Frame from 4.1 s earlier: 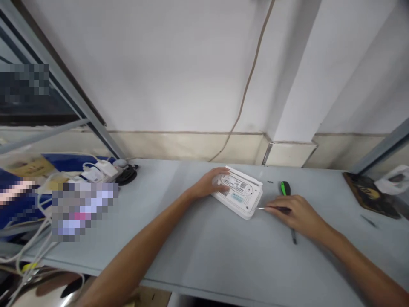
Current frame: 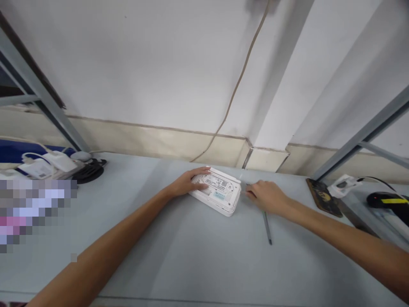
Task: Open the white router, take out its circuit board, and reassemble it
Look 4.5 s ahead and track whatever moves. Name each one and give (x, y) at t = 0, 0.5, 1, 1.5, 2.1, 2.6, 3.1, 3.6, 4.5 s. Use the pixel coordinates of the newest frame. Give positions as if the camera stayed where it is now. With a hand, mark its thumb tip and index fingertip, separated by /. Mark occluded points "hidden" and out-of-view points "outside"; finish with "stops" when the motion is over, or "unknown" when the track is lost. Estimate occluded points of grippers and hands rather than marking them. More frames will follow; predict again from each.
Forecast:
white router body with circuit board: (215, 194) (217, 193) (214, 199) (220, 201) (220, 197) (221, 197) (222, 197) (221, 197) (213, 194)
small purple and red screwdriver: (250, 193) (261, 183) (249, 190) (239, 210) (252, 201) (251, 205) (246, 210) (246, 208) (240, 208)
left hand: (208, 186)/(211, 173) (209, 186)/(210, 173) (211, 190)/(201, 184) (206, 184)/(201, 186) (205, 182)/(202, 184) (206, 182)/(203, 184) (207, 183)/(204, 184) (207, 183)/(204, 184) (203, 181)/(207, 177)
right hand: (247, 190)/(252, 197) (261, 186)/(264, 193) (248, 186)/(241, 178) (239, 214)/(232, 209) (248, 200)/(247, 200) (249, 201)/(244, 203) (248, 208)/(242, 210) (248, 206)/(246, 207) (238, 209)/(238, 205)

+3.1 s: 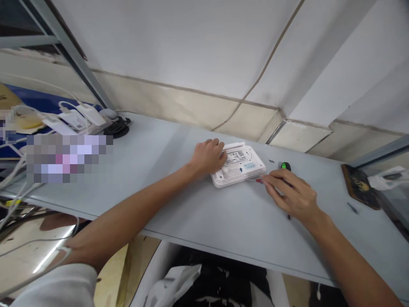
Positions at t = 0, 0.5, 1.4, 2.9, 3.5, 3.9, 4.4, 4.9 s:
white router body with circuit board: (238, 168) (237, 168) (229, 163) (229, 158) (225, 160) (223, 158) (230, 157) (235, 157)
white router cover: (238, 164) (237, 164) (229, 158) (229, 153) (225, 154) (223, 153) (233, 151) (237, 151)
small purple and red screwdriver: (266, 182) (266, 180) (258, 179) (246, 179) (248, 182) (248, 179) (276, 169) (279, 169)
left hand: (224, 151)/(220, 153) (224, 152)/(220, 153) (220, 149)/(224, 146) (218, 145)/(221, 142) (212, 140)/(217, 138) (211, 142)/(213, 137) (214, 147)/(223, 136) (220, 149)/(227, 139)
right hand: (268, 180)/(263, 181) (269, 179)/(267, 179) (256, 180)/(257, 176) (245, 182)/(241, 177) (248, 182)/(245, 177) (249, 183)/(243, 178) (271, 170)/(265, 166) (276, 169)/(270, 169)

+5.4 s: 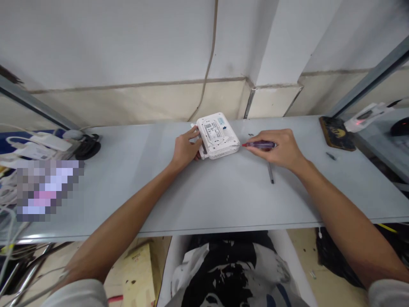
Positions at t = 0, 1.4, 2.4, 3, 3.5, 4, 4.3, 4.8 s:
white router cover: (218, 134) (218, 135) (216, 136) (215, 136) (212, 135) (212, 134) (211, 135) (211, 138)
small purple and red screwdriver: (256, 145) (252, 153) (247, 158) (242, 155) (237, 156) (241, 149) stops
left hand: (202, 139)/(204, 132) (194, 148)/(204, 138) (201, 152)/(202, 142) (201, 155)/(201, 144) (201, 156)/(200, 144) (203, 156)/(199, 145) (205, 157)/(199, 147) (205, 152)/(198, 151)
right hand: (247, 147)/(248, 146) (243, 152)/(249, 156) (241, 155)/(242, 156) (238, 158)/(233, 158) (233, 155)/(231, 158) (234, 147)/(238, 159) (237, 143)/(239, 154) (235, 148)/(236, 156)

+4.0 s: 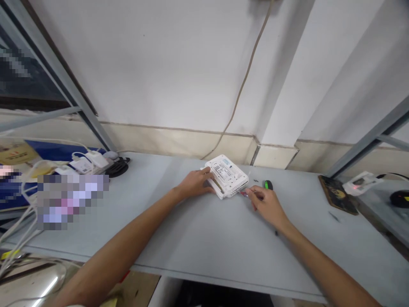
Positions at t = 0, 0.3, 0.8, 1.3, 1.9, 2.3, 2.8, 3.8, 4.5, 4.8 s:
white router body with circuit board: (226, 180) (224, 181) (223, 183) (223, 184) (227, 187) (227, 185) (226, 185) (228, 195) (232, 194) (232, 194)
white router cover: (227, 174) (225, 175) (225, 177) (224, 178) (228, 180) (228, 178) (228, 178) (227, 191) stops
small purple and red screwdriver: (252, 193) (254, 193) (253, 194) (273, 183) (246, 200) (247, 199) (246, 201) (252, 204) (269, 188) (277, 175)
left hand: (216, 192)/(214, 182) (218, 194)/(213, 184) (219, 189)/(213, 187) (200, 170)/(203, 168) (208, 169)/(208, 166) (214, 175)/(215, 168) (214, 175)/(216, 169) (209, 183)/(213, 178) (208, 188)/(215, 183) (210, 193)/(213, 188)
right hand: (246, 189)/(249, 202) (249, 186)/(250, 197) (247, 191)/(246, 198) (269, 178)/(267, 180) (242, 199)/(239, 197) (243, 198)/(238, 198) (242, 200)/(238, 199) (246, 199)/(246, 207) (260, 181)/(256, 190) (271, 174)/(275, 171)

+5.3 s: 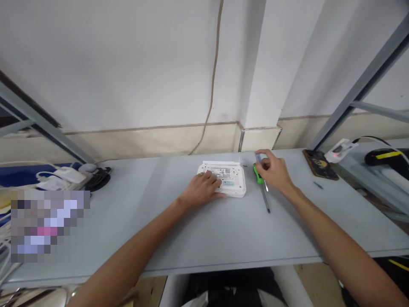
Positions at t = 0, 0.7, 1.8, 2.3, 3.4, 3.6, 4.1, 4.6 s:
white router body with circuit board: (222, 182) (224, 184) (221, 195) (223, 202) stops
white router cover: (222, 178) (224, 180) (222, 188) (235, 163) (222, 168) (221, 167) stops
small purple and red screwdriver: (261, 165) (256, 179) hidden hidden hidden hidden hidden hidden
left hand: (225, 199)/(215, 189) (216, 184)/(217, 173) (212, 185)/(218, 178) (201, 162)/(205, 163) (216, 173)/(214, 168) (216, 173)/(213, 168) (213, 166)/(209, 163) (218, 169)/(212, 169)
right hand: (258, 165)/(254, 157) (252, 177)/(249, 173) (231, 205)/(226, 176) (252, 174)/(238, 165) (233, 178)/(238, 179) (233, 177)/(236, 180) (230, 177)/(232, 180) (229, 178)/(234, 180)

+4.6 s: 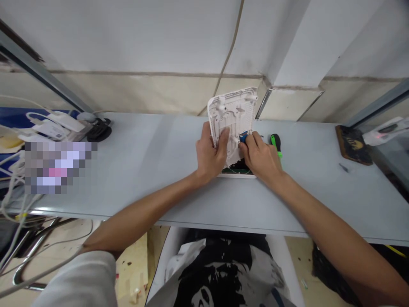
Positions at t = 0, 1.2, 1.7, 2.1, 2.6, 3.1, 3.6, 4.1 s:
white router cover: (231, 125) (227, 128) (228, 129) (227, 131) (225, 129) (231, 132) (225, 135) (222, 135)
left hand: (231, 128)/(222, 129) (227, 123)/(220, 127) (226, 126)/(219, 131) (225, 125)/(218, 130) (223, 124)/(217, 124) (235, 149)/(236, 139) (228, 134)/(226, 128) (219, 123)/(221, 123)
right hand: (240, 143)/(243, 147) (238, 143)/(244, 152) (237, 146)/(241, 153) (238, 146)/(244, 156) (240, 143)/(243, 142) (247, 141)/(245, 142) (238, 142)/(239, 146) (236, 143)/(236, 148)

